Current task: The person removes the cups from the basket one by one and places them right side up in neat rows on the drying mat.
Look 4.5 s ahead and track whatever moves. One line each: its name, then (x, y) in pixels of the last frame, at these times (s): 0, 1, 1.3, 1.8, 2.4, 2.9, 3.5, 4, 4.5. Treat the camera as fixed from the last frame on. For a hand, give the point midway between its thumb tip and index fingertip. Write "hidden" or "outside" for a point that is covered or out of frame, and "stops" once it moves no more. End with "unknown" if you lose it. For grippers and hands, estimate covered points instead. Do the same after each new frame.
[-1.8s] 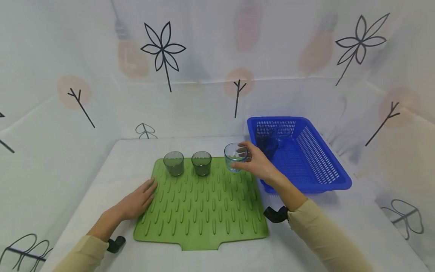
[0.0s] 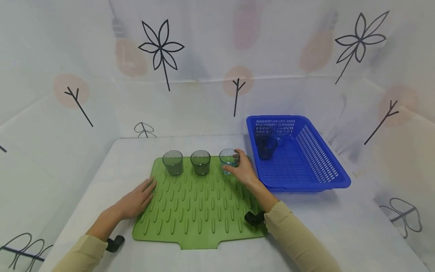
right hand: (235, 157) (240, 151) (246, 150) (271, 137) (290, 131) (285, 141) (278, 147) stops

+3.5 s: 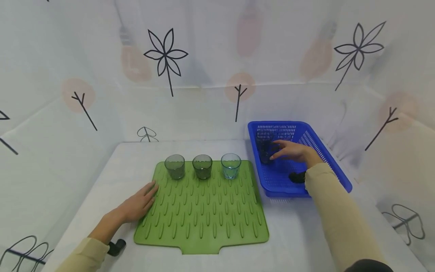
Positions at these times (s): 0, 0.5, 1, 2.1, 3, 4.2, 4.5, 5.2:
smoky gray glass cup: (268, 153) (268, 153) (269, 151) (270, 150) (269, 149) (247, 160) (242, 164) (217, 175)
right hand: (279, 151) (276, 152) (276, 152) (276, 151) (276, 150) (253, 161) (246, 165) (221, 176)

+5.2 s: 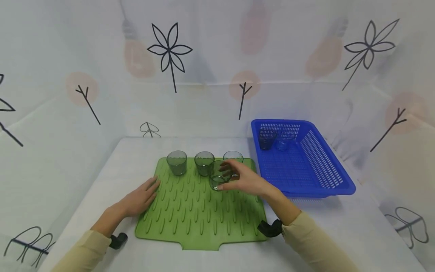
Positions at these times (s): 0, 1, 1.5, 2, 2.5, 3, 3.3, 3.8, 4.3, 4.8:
smoky gray glass cup: (220, 175) (177, 188) (170, 190) stops
right hand: (224, 176) (182, 187) (175, 190) (176, 189) (176, 190) (191, 189) (206, 190) (227, 187) (256, 163) (285, 134)

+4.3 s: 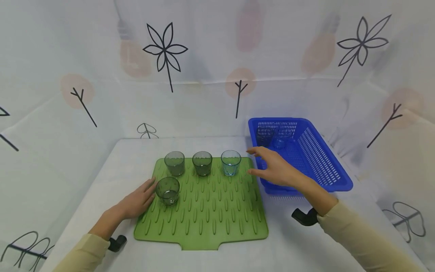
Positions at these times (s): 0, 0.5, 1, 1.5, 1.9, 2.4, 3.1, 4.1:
light blue glass cup: (281, 138) (281, 138) (281, 138) (281, 138) (282, 138) (283, 139) (288, 137) (290, 130)
right hand: (254, 161) (282, 132) (298, 127) (294, 133) (292, 134) (292, 136) (297, 132) (298, 127)

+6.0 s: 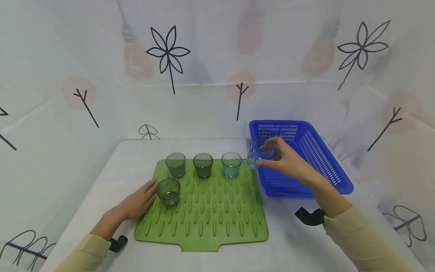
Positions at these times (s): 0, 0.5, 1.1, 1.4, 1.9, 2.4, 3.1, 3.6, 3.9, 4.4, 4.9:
light blue glass cup: (260, 154) (244, 163) (219, 179) (210, 187) (202, 190) stops
right hand: (267, 153) (249, 162) (224, 179) (215, 186) (208, 189) (211, 189) (257, 150) (285, 125) (283, 130) (277, 138) (274, 138)

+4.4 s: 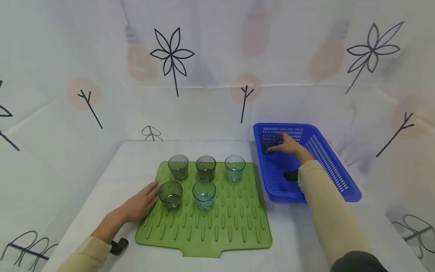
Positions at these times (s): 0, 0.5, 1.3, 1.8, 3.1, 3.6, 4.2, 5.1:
smoky gray glass cup: (270, 144) (271, 144) (274, 141) (279, 139) (286, 141) (282, 151) (272, 163) (251, 181)
right hand: (281, 141) (279, 141) (282, 140) (285, 137) (292, 141) (287, 151) (276, 163) (254, 179)

